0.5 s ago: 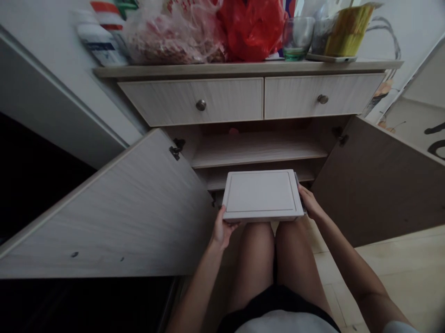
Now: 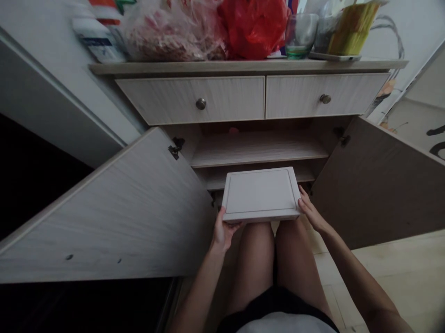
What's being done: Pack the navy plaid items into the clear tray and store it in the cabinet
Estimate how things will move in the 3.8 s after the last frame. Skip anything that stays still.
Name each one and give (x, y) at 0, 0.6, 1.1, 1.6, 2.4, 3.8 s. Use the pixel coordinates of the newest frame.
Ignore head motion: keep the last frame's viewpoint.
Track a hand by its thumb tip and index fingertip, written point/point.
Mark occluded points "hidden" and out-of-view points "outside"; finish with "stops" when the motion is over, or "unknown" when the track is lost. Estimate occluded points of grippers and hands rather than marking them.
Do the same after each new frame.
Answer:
white plastic box cover: (261, 194) (263, 172) (260, 154) (259, 150) (259, 139) (257, 136)
clear plastic tray: (264, 209) (263, 192) (261, 168) (261, 165) hidden hidden
left hand: (225, 209)/(232, 206) (242, 193)/(238, 191) (243, 169)/(239, 167) (246, 163)/(248, 159) (246, 149)/(248, 139) (247, 142)/(248, 132)
right hand: (298, 200)/(292, 190) (290, 179)/(293, 167) (284, 156)/(286, 149) (274, 161)/(269, 157) (274, 146)/(269, 139) (269, 140)/(267, 131)

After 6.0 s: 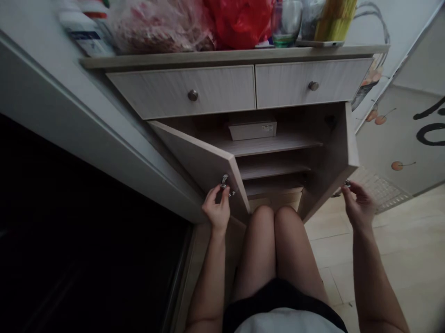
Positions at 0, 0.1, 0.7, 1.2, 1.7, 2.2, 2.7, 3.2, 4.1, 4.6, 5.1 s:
light wood cabinet door: (205, 168) (209, 165) (215, 162) (214, 156) (214, 156) (212, 156) (212, 156) (212, 155) (203, 171) (159, 202) (127, 206)
light wood cabinet door: (332, 162) (325, 160) (300, 148) (298, 147) (298, 146) (298, 146) (298, 146) (297, 146) (312, 154) (354, 173) (362, 167)
left hand: (226, 187)/(224, 186) (234, 180)/(232, 178) (251, 154)/(252, 153) (254, 144)/(255, 145) (255, 141)/(254, 141) (234, 156)/(234, 139) (233, 159)/(235, 147) (250, 149)/(247, 143) (229, 189)/(230, 187) (134, 240)/(138, 241) (134, 248)/(78, 260)
right hand: (341, 186)/(342, 182) (326, 181)/(327, 178) (269, 145)/(271, 148) (263, 137)/(266, 140) (261, 135)/(264, 136) (276, 152)/(279, 128) (280, 162)/(278, 139) (265, 144)/(266, 138) (300, 174)/(298, 174) (380, 195)/(374, 194) (424, 204)/(439, 191)

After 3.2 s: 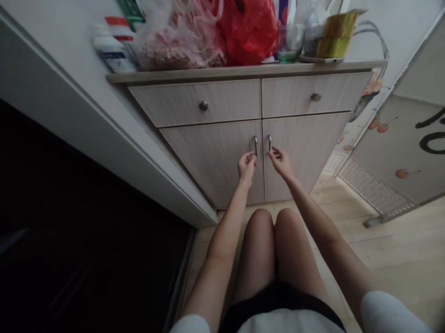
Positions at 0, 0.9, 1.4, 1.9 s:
light wood cabinet door: (220, 161) (211, 176) (169, 205) (140, 208)
light wood cabinet door: (301, 154) (316, 162) (359, 181) (366, 175)
left hand: (255, 156)/(253, 150) (235, 194)/(236, 193) (145, 241)/(148, 242) (146, 249)/(96, 258)
right hand: (270, 151)/(271, 145) (304, 181)/(302, 181) (385, 204)/(379, 203) (431, 214)/outside

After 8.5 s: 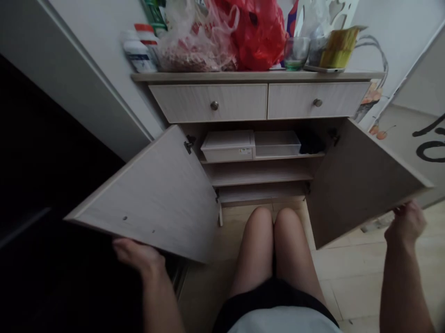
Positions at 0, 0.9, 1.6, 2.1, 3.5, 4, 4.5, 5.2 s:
light wood cabinet door: (156, 199) (226, 165) stops
light wood cabinet door: (360, 180) (303, 159) stops
left hand: (117, 236)/(130, 221) (258, 162)/(258, 163) (261, 150)/(260, 151) (261, 149)/(261, 150) (239, 138)/(247, 159) (245, 145)/(250, 163) (254, 145)/(255, 160) (260, 152)/(262, 153)
right hand: (407, 202)/(396, 187) (276, 149)/(277, 154) (270, 141)/(271, 144) (270, 139)/(271, 144) unknown

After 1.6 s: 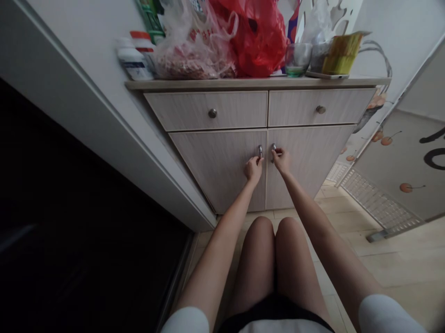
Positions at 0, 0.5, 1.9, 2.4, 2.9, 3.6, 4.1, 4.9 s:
light wood cabinet door: (225, 169) (225, 169) (225, 170) (225, 170) (225, 170) (225, 171) (222, 179) (180, 207)
light wood cabinet door: (305, 165) (305, 164) (306, 167) (306, 167) (306, 167) (306, 166) (315, 175) (351, 191)
left hand: (262, 158)/(261, 159) (262, 157)/(261, 158) (239, 148)/(247, 169) (245, 155)/(250, 172) (255, 154)/(255, 168) (261, 160)/(263, 161) (248, 185)/(251, 187) (156, 243)/(155, 238)

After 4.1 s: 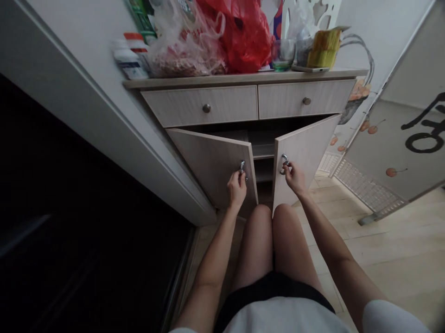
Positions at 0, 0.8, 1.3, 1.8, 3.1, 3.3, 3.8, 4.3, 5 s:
clear plastic tray: (261, 142) (261, 142) (261, 142) (261, 142) (277, 140) (278, 141) (272, 172) (266, 191) (266, 191)
light wood cabinet door: (218, 169) (181, 197) (155, 200) (151, 200) stops
light wood cabinet door: (302, 162) (335, 174) (361, 178) (365, 175) stops
left hand: (243, 174)/(246, 176) (161, 227)/(160, 223) (122, 238)/(122, 244) (147, 227)/(136, 220) (257, 145)/(259, 148) (257, 148)/(260, 150) (247, 189)/(250, 189) (241, 212)/(245, 213) (240, 198)/(237, 193)
right hand: (285, 165)/(283, 166) (356, 192)/(353, 193) (394, 188)/(399, 195) unknown

